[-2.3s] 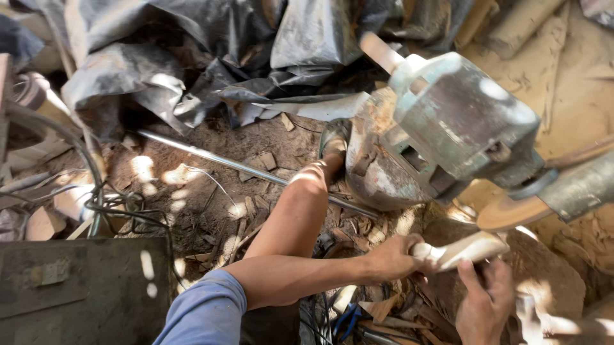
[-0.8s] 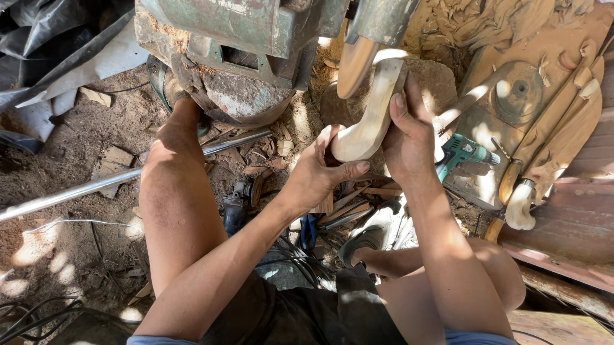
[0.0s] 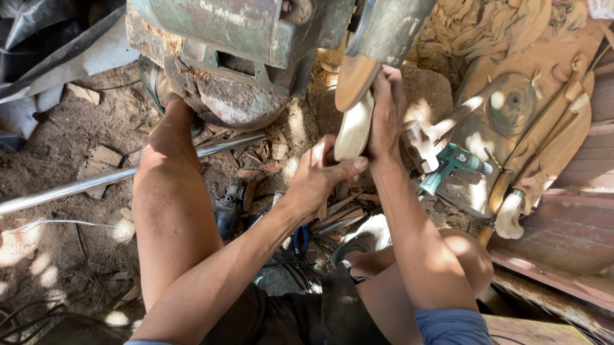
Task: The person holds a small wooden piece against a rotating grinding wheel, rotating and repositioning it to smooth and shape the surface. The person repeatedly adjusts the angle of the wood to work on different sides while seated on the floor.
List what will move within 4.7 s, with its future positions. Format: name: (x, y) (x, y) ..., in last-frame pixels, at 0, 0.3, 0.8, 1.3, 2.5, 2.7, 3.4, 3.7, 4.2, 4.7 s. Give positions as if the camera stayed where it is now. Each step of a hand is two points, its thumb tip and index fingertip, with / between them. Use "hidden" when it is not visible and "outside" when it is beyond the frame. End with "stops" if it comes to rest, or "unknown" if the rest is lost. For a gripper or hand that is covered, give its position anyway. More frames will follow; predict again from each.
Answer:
curved pale wooden handle: (357, 123) (361, 116) (369, 111) (368, 116) (363, 127) (359, 125) (349, 132) (347, 137) (338, 148) (366, 136)
left hand: (364, 165)/(355, 153) (367, 147)/(360, 132) (368, 130)/(365, 119) (364, 133)/(360, 127) (367, 155)/(351, 130) (364, 145)/(352, 124) (353, 150)/(344, 138) (349, 158)/(339, 146) (338, 188)/(322, 162) (346, 172)/(333, 147)
right hand: (381, 78)/(363, 73) (385, 63)/(364, 74) (392, 56)/(376, 60) (386, 62)/(370, 65) (389, 102)/(396, 64) (388, 90)/(385, 65) (375, 100)/(379, 78) (368, 111)/(374, 81) (353, 142)/(362, 98) (386, 136)/(400, 98)

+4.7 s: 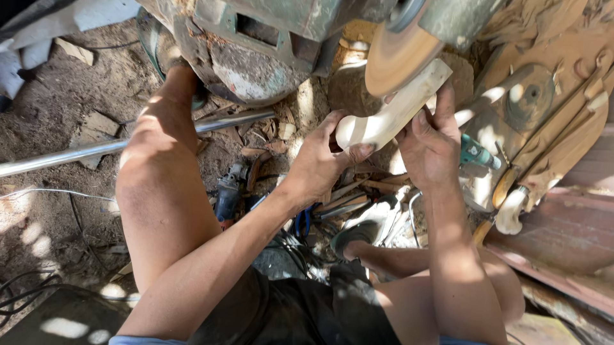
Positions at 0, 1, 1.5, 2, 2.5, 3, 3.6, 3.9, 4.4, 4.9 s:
curved pale wooden handle: (395, 112) (370, 109) (355, 120) (389, 110) (387, 109) (381, 108) (371, 113) (368, 114) (359, 122) (398, 114)
left hand: (374, 151)/(356, 123) (359, 116)/(357, 109) (339, 140)/(335, 124) (366, 138)/(343, 108) (372, 113)/(372, 107) (371, 112)/(370, 104) (356, 121)/(359, 108) (349, 126)/(354, 116) (335, 148)/(338, 135) (365, 156)/(354, 136)
right hand: (418, 114)/(436, 72) (400, 89)/(417, 51) (374, 115)/(399, 67) (409, 106)/(435, 57) (420, 80)/(425, 46) (412, 77)/(416, 55) (401, 93)/(418, 56) (394, 99)/(424, 54) (377, 119)/(411, 72) (414, 118)/(445, 70)

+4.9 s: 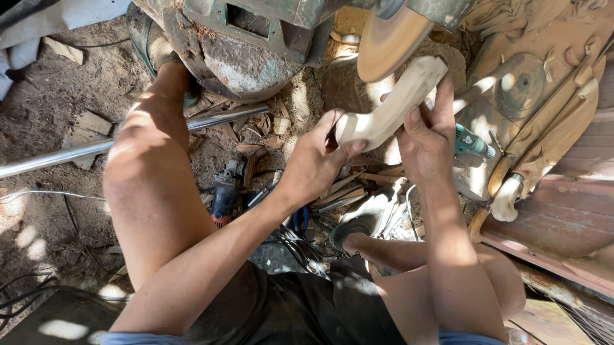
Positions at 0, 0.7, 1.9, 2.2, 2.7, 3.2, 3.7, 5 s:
curved pale wooden handle: (395, 105) (387, 103) (376, 107) (366, 110) (377, 116) (374, 103) (370, 111) (380, 101)
left hand: (363, 147)/(352, 128) (373, 109)/(366, 100) (355, 115)/(351, 100) (343, 124)/(343, 113) (347, 146)/(347, 135) (348, 111)/(357, 109) (343, 131)/(353, 130) (391, 149)/(367, 124)
right hand: (411, 109)/(441, 61) (417, 81)/(435, 41) (407, 89)/(434, 48) (390, 99)/(415, 55) (391, 118)/(416, 72) (403, 73)/(403, 46) (390, 95)/(392, 58) (403, 82)/(400, 43)

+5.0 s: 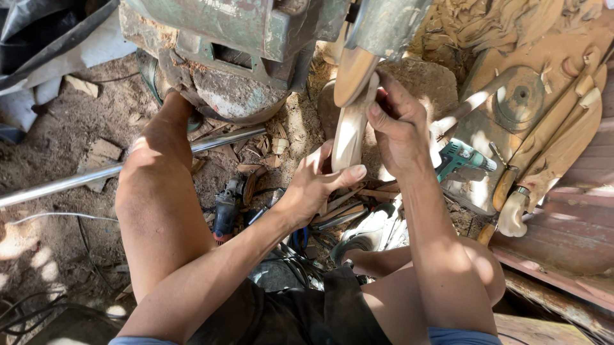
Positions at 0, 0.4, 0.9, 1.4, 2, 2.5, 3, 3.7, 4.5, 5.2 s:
curved pale wooden handle: (351, 125) (353, 123) (353, 123) (361, 139) (359, 141) (358, 140) (370, 129) (364, 138) (356, 127) (358, 116)
left hand: (361, 172)/(346, 145) (358, 138)/(363, 135) (358, 159)/(352, 142) (373, 191)/(369, 164) (383, 179)/(386, 166) (375, 165)/(381, 163) (379, 175)/(360, 141) (369, 203)/(357, 168) (368, 163)/(359, 141) (366, 130)/(362, 124)
right hand: (368, 107)/(368, 69) (373, 80)/(372, 62) (370, 92)/(371, 62) (374, 125)/(368, 99) (369, 120)/(361, 106) (373, 103)/(366, 97) (387, 106)/(384, 76) (384, 122)/(385, 84) (376, 83)/(374, 63) (381, 70)/(373, 58)

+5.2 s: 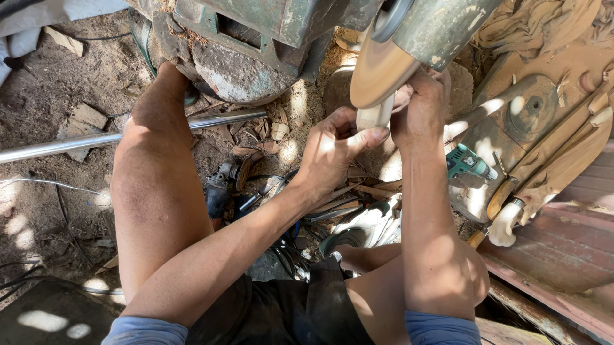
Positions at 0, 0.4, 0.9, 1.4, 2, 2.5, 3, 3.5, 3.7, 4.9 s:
curved pale wooden handle: (374, 113) (399, 127) (382, 125) (375, 122) (376, 121) (376, 125) (374, 122) (381, 118) (390, 113) (383, 116)
left hand: (384, 130)/(377, 121) (396, 174)/(371, 138) (389, 176)/(373, 138) (389, 158)/(379, 132) (385, 142)/(383, 124) (388, 164)/(378, 132) (385, 151)/(375, 128) (391, 135)/(387, 127) (396, 137)/(390, 126) (391, 135)/(387, 128)
right hand: (407, 65)/(399, 50) (431, 83)/(404, 78) (422, 73)/(398, 59) (398, 67)/(382, 66) (404, 56)/(387, 66) (414, 64)/(395, 66) (393, 70)/(392, 62) (415, 55)/(395, 65) (418, 55)/(403, 56) (415, 60)/(397, 66)

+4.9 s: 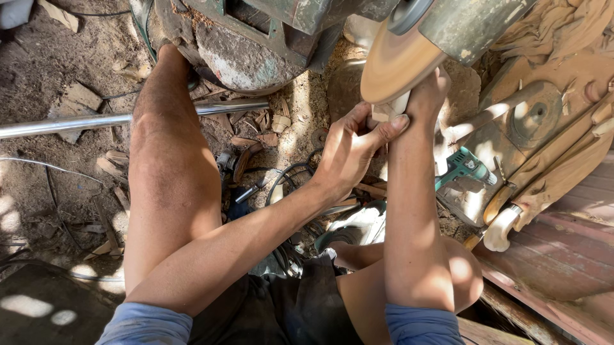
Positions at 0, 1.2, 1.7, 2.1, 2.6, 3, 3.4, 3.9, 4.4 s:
curved pale wooden handle: (391, 105) (400, 114) (395, 114) (393, 115) (388, 120) (380, 124) (371, 122) (381, 117) (378, 110)
left hand: (402, 122)/(397, 117) (387, 127)/(382, 88) (398, 127)/(384, 89) (401, 139)/(391, 124) (397, 155)/(392, 144) (381, 168)/(373, 172) (368, 154)/(367, 155) (361, 160)/(342, 139) (358, 115)/(352, 135)
right hand: (427, 52)/(408, 57) (432, 120)/(423, 96) (428, 106)/(421, 85) (424, 102)/(415, 84) (421, 101)/(410, 107) (420, 102)/(409, 114) (417, 100)/(406, 117) (434, 119)/(422, 89) (408, 112)/(416, 72)

